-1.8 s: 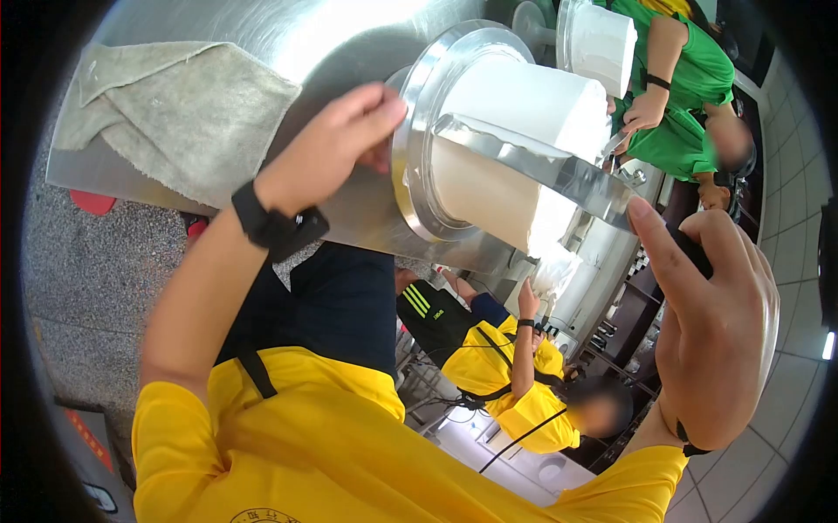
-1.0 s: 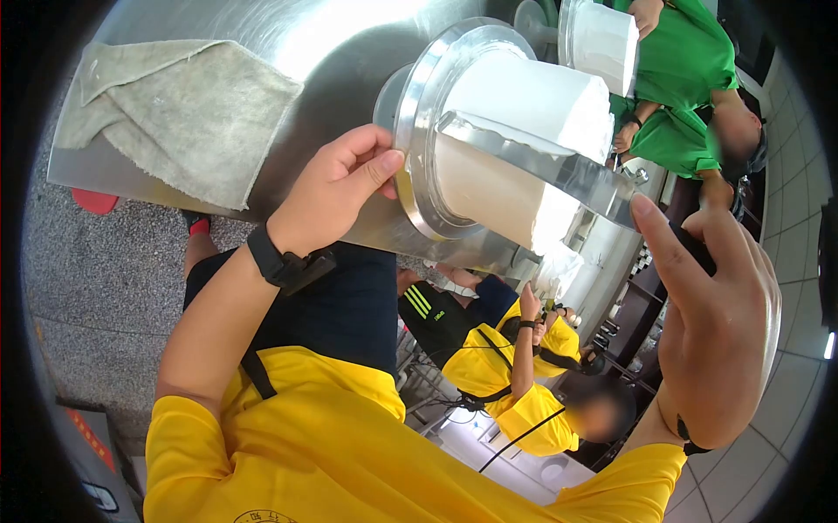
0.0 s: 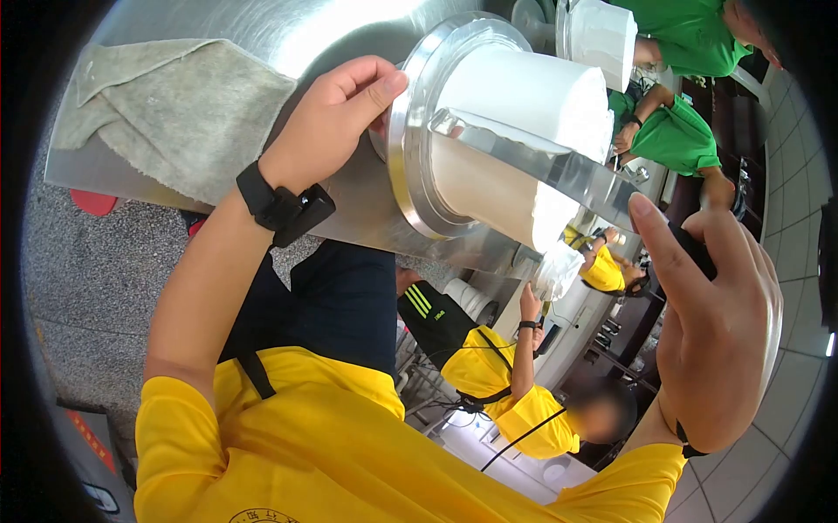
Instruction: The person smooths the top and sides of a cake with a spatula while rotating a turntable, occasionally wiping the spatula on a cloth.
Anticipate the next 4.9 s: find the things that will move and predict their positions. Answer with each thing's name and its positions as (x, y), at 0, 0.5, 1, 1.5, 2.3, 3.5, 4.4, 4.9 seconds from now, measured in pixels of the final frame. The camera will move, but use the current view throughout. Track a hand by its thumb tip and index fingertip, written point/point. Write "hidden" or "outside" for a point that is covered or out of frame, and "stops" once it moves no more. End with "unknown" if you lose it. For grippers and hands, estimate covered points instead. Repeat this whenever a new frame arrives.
long metal spatula with black handle: (574, 175) (581, 179) (586, 194) (586, 216) (591, 262) (680, 126) (601, 180) (580, 237)
metal turntable with white frosted cake: (475, 132) (479, 134) (482, 139) (486, 135) (491, 124) (509, 116) (506, 115) (514, 114)
left hand: (404, 78)/(408, 94) (433, 38)/(430, 52) (471, 10)/(460, 33) (508, 12)/(477, 31) outside/(479, 25) (433, 203)/(440, 197) (419, 187)/(417, 194) (424, 164)/(421, 175)
right hand: (688, 276)/(648, 215) (691, 277)/(654, 217) (693, 284)/(657, 229) (682, 304)/(645, 243) (671, 317)/(663, 278) (740, 252)/(735, 209) (576, 202)/(586, 195) (554, 279)/(567, 266)

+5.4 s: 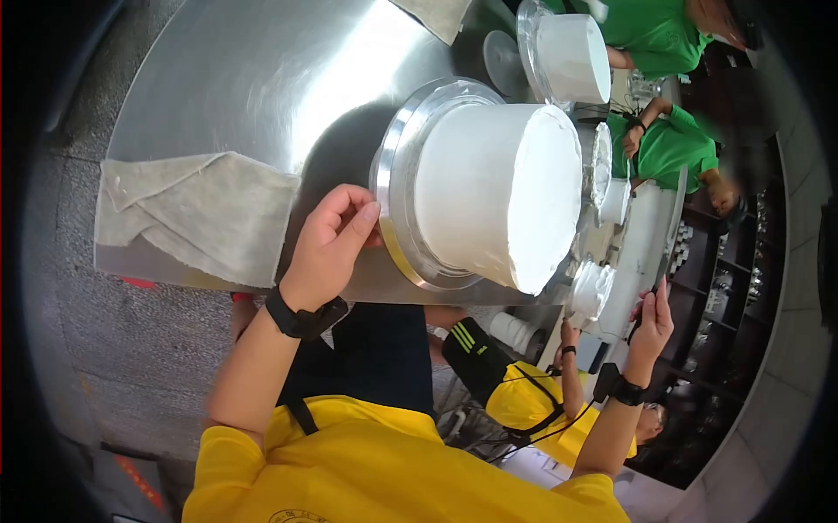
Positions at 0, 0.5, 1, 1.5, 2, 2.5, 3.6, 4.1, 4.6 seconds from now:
long metal spatula with black handle: (673, 235) (677, 172) (687, 176) (692, 211) (653, 167) (635, 89) (576, 91) (557, 100) (554, 107)
metal turntable with white frosted cake: (461, 187) (427, 190) (452, 193) stops
left hand: (374, 206)/(379, 211) (367, 198)/(372, 200) (396, 285)/(399, 281) (357, 234)/(371, 230) (369, 227)/(384, 229) (362, 220)/(379, 225) (407, 287)/(410, 280) (400, 281)/(399, 279) (394, 277)/(395, 273)
right hand: (649, 297)/(661, 275) (676, 254)/(682, 223) (680, 260)/(689, 222) (676, 295)/(684, 263) (694, 263)/(686, 228) (718, 195)/(696, 149) (700, 130)/(651, 92) (679, 128)/(637, 99) (676, 133)/(632, 105)

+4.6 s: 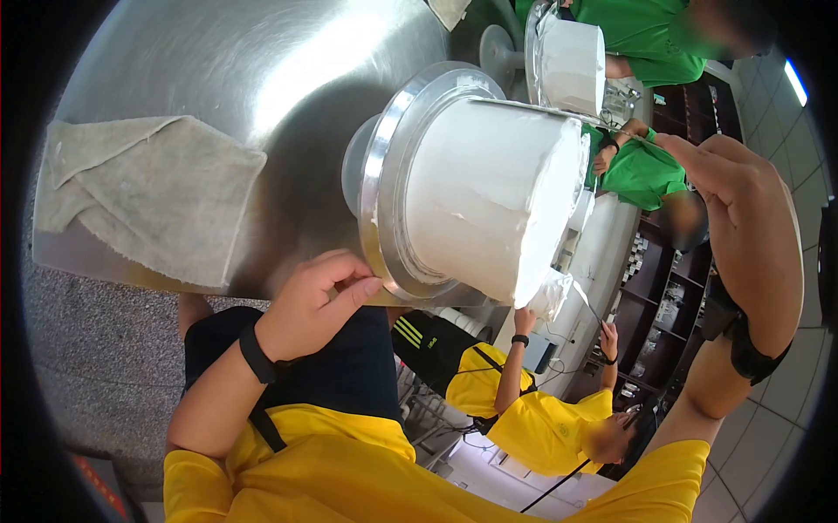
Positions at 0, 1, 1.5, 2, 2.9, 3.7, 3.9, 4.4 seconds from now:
long metal spatula with black handle: (589, 120) (584, 126) (586, 134) (587, 145) (583, 167) (582, 183) (581, 187) (577, 196)
metal turntable with white frosted cake: (448, 188) (450, 189) (452, 192) (455, 194) (458, 196) (468, 200) (470, 200) (461, 198)
left hand: (374, 285)/(373, 280) (358, 257)/(361, 254) (352, 245)/(364, 230) (348, 230)/(359, 184) (343, 200)/(352, 137) (342, 151)/(371, 70) (328, 120)/(380, 53) (319, 45)/(397, 27)
right hand: (708, 179)/(674, 141) (707, 196)/(669, 151) (711, 205)/(672, 160) (712, 217)/(675, 172) (710, 247)/(674, 198) (705, 260)/(671, 213) (703, 267)/(670, 218) (699, 277)/(665, 235)

